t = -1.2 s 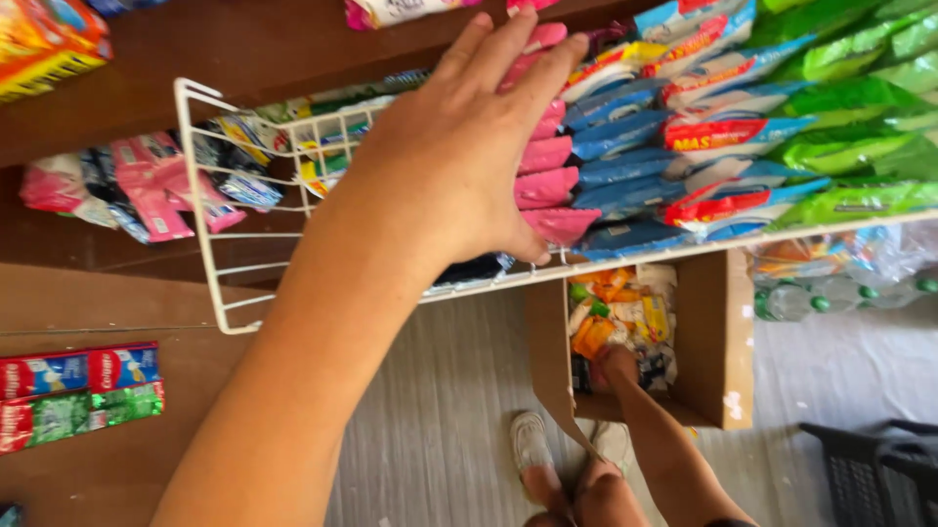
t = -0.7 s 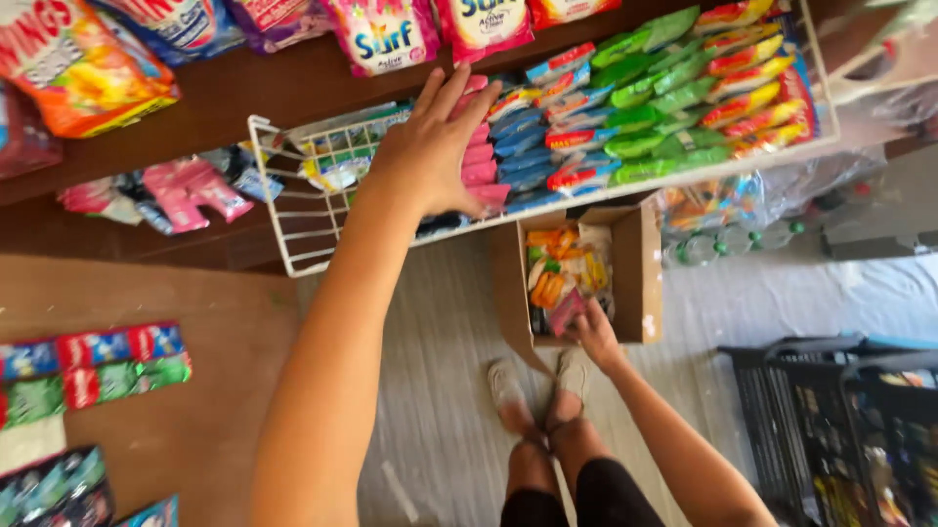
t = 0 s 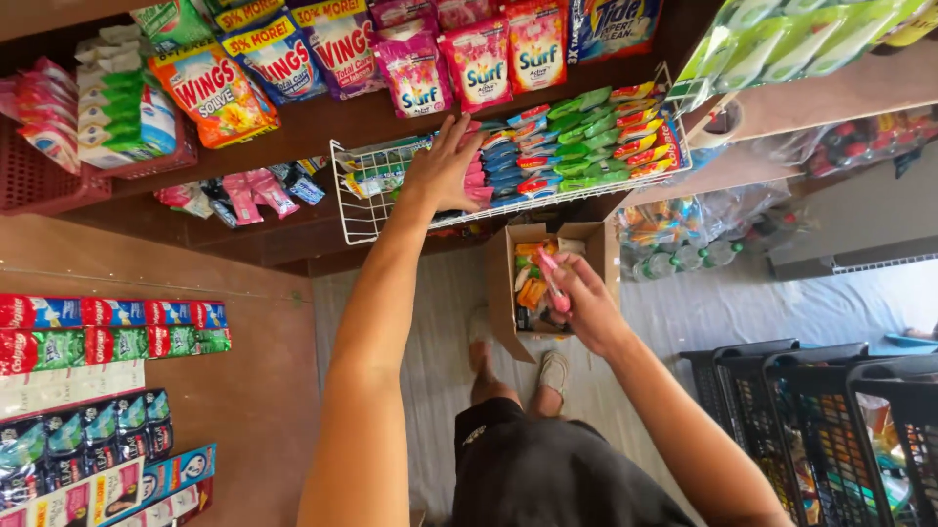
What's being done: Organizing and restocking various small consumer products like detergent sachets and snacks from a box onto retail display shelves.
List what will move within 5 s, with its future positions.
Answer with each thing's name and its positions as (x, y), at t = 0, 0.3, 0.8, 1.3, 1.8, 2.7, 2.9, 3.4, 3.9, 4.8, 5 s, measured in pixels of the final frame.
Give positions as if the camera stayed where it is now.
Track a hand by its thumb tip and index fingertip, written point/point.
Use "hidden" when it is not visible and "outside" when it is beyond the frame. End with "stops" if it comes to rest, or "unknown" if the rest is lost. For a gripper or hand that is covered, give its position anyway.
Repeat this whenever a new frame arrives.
small pink sachet: (553, 281) (530, 244) (515, 198) (485, 199) (479, 212) (485, 223) (482, 221) (480, 223) (478, 218) (472, 208) (472, 208)
left hand: (474, 214)/(484, 131) (479, 219)/(488, 137) (478, 222)/(490, 139) (473, 213)/(491, 144) (477, 226)/(493, 147) (479, 217)/(485, 145) (461, 220)/(451, 170) (449, 221)/(451, 208) (447, 222)/(453, 214) (430, 214)/(431, 194) (429, 214)/(434, 204)
right hand: (559, 273)/(555, 264) (537, 263)/(544, 229) (516, 216)/(521, 185) (494, 213)/(500, 195) (492, 223)/(496, 206) (493, 226)/(506, 214) (500, 223)/(501, 213) (500, 220)/(499, 219) (495, 224)/(493, 216) (489, 245)/(488, 233) (498, 249)/(498, 238)

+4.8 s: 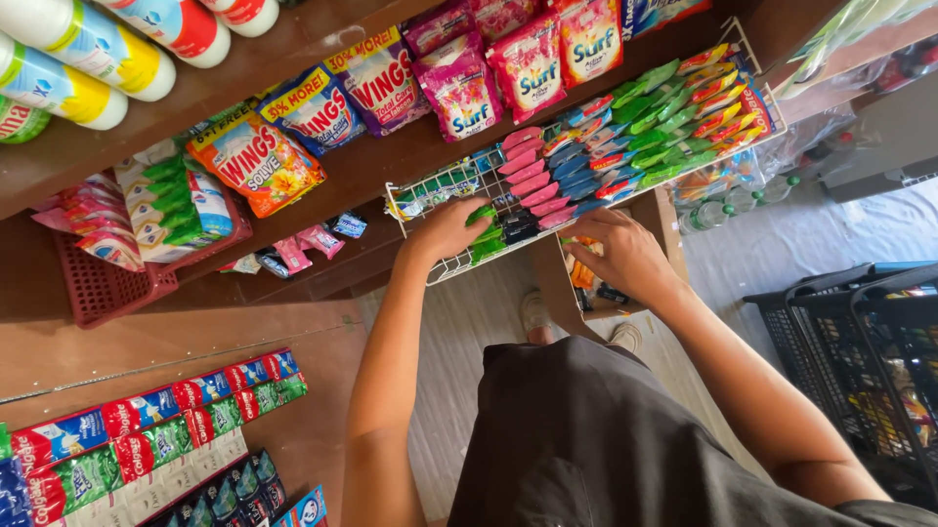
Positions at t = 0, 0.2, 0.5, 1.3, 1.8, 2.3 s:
left hand: (490, 221)/(486, 198) (490, 221)/(491, 208) (488, 218)/(488, 202) (475, 216)/(474, 201) (487, 210)/(473, 190) (470, 212)/(467, 199)
right hand: (569, 248)/(565, 235) (578, 251)/(575, 238) (606, 255)/(604, 244) (621, 272)/(620, 260) (602, 275)/(595, 261) (595, 284)/(589, 265)

